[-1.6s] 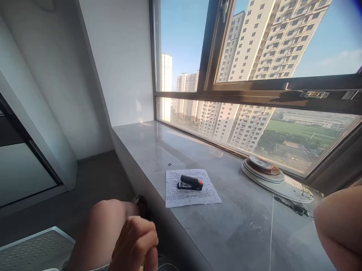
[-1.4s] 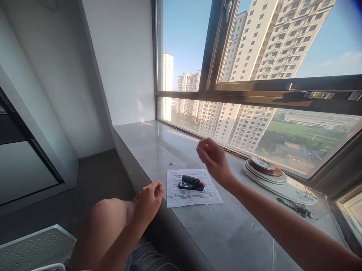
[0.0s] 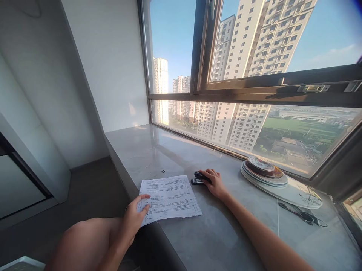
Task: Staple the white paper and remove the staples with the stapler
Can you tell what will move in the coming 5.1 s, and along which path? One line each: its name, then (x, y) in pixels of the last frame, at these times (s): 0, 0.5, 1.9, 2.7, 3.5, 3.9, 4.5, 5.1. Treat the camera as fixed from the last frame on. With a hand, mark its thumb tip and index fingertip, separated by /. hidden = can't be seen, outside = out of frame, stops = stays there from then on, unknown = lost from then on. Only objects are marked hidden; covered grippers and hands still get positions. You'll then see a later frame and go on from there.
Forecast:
white handwritten paper: (169, 199) (171, 199) (172, 201) (172, 201) (172, 201) (171, 201) (177, 198) (177, 198)
black stapler with orange button: (202, 178) (202, 179) (199, 180) (199, 180) (198, 180) (198, 181) (206, 169) (177, 192)
left hand: (152, 202)/(150, 197) (153, 202)/(152, 195) (154, 205)/(154, 196) (154, 205)/(154, 196) (153, 205)/(154, 196) (153, 205)/(154, 197) (155, 201)/(156, 193) (160, 206)/(164, 197)
right hand: (204, 179)/(198, 172) (204, 178)/(198, 173) (199, 180)/(191, 174) (199, 180)/(191, 174) (199, 180)/(191, 175) (199, 182)/(189, 178) (207, 171)/(208, 163) (180, 189)/(175, 183)

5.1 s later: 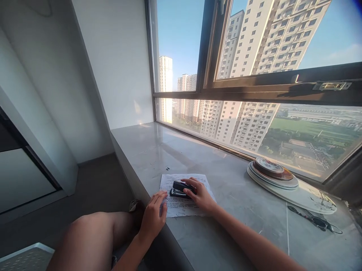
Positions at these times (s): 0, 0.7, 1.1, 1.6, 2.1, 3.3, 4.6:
left hand: (165, 203)/(169, 195) (164, 203)/(166, 189) (156, 191)/(156, 181) (159, 191)/(162, 187) (161, 193)/(162, 190) (176, 214)/(175, 209) (162, 180)/(166, 181)
right hand: (185, 187)/(181, 181) (193, 180)/(187, 182) (186, 194)/(179, 187) (188, 196)/(175, 191) (189, 193)/(179, 186) (174, 203)/(173, 205) (207, 176)/(202, 169)

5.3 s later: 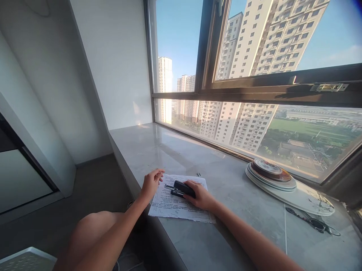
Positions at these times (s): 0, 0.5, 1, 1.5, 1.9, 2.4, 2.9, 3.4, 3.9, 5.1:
white handwritten paper: (182, 198) (182, 198) (182, 198) (182, 198) (182, 198) (182, 198) (182, 198) (163, 200) (181, 204) (180, 201)
black stapler with orange button: (184, 190) (182, 190) (181, 191) (181, 191) (181, 189) (183, 192) (143, 208) (143, 208) (143, 208) (208, 180)
small strip of staples: (162, 172) (167, 184) hidden hidden hidden hidden hidden hidden hidden hidden
left hand: (163, 172)/(165, 173) (166, 185)/(169, 182) (170, 187)/(174, 188) (170, 187)/(175, 187) (165, 195)/(168, 181) (172, 191)/(173, 181) (150, 176)/(152, 173) (140, 177)/(144, 173) (148, 188)/(144, 190) (156, 201)/(153, 196)
right hand: (185, 196)/(184, 190) (185, 196)/(184, 190) (185, 195)/(184, 190) (185, 195)/(185, 191) (185, 195)/(184, 190) (190, 201)/(190, 194) (201, 180)/(198, 174) (167, 178)/(164, 171) (183, 182)/(179, 175) (217, 178)/(212, 172)

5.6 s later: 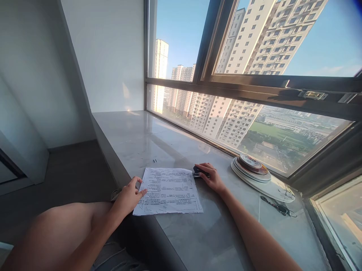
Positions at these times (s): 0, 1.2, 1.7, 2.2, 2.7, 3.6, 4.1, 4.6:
white handwritten paper: (169, 190) (169, 190) (169, 190) (176, 192) stops
black stapler with orange button: (203, 172) (196, 175) (205, 169) (183, 175) (177, 182) (160, 181) (152, 188) (177, 171)
left hand: (147, 190)/(143, 185) (147, 190)/(143, 187) (146, 190)/(143, 186) (155, 188)/(152, 184) (158, 185)/(160, 185) (149, 172)/(155, 171) (153, 174)/(156, 172) (152, 156)/(152, 158)
right hand: (200, 172)/(195, 165) (197, 173)/(189, 169) (207, 167)/(203, 161) (186, 172)/(179, 164) (188, 167)/(182, 169) (179, 181)/(176, 175) (178, 192)/(166, 192) (183, 174)/(182, 170)

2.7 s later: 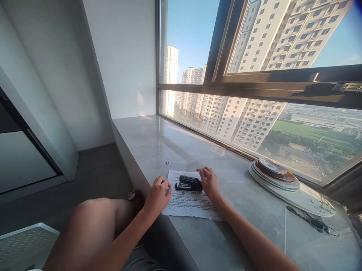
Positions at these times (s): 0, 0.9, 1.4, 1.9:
black stapler with orange button: (189, 184) (189, 180) (185, 185) (196, 175)
left hand: (171, 187)/(173, 187) (162, 173)/(168, 172) (166, 176)/(169, 174) (164, 158)/(165, 160)
right hand: (200, 170)/(194, 172) (192, 184)/(189, 177) (190, 194)/(179, 193) (196, 177)/(195, 172)

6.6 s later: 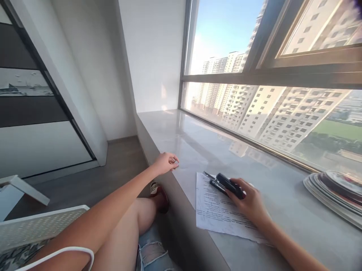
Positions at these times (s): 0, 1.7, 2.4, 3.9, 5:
black stapler with orange button: (228, 186) (228, 183) (225, 185) (223, 192) (225, 206)
silver strip of staples: (174, 160) hidden (208, 175) (203, 186) hidden
left hand: (182, 166)/(179, 164) (207, 213)/(212, 207) (207, 175)/(210, 174) (203, 188)/(206, 187) (214, 216)/(214, 194)
right hand: (227, 189)/(228, 182) (229, 187)/(229, 182) (229, 190)/(227, 184) (226, 196)/(222, 187) (227, 213)/(222, 204)

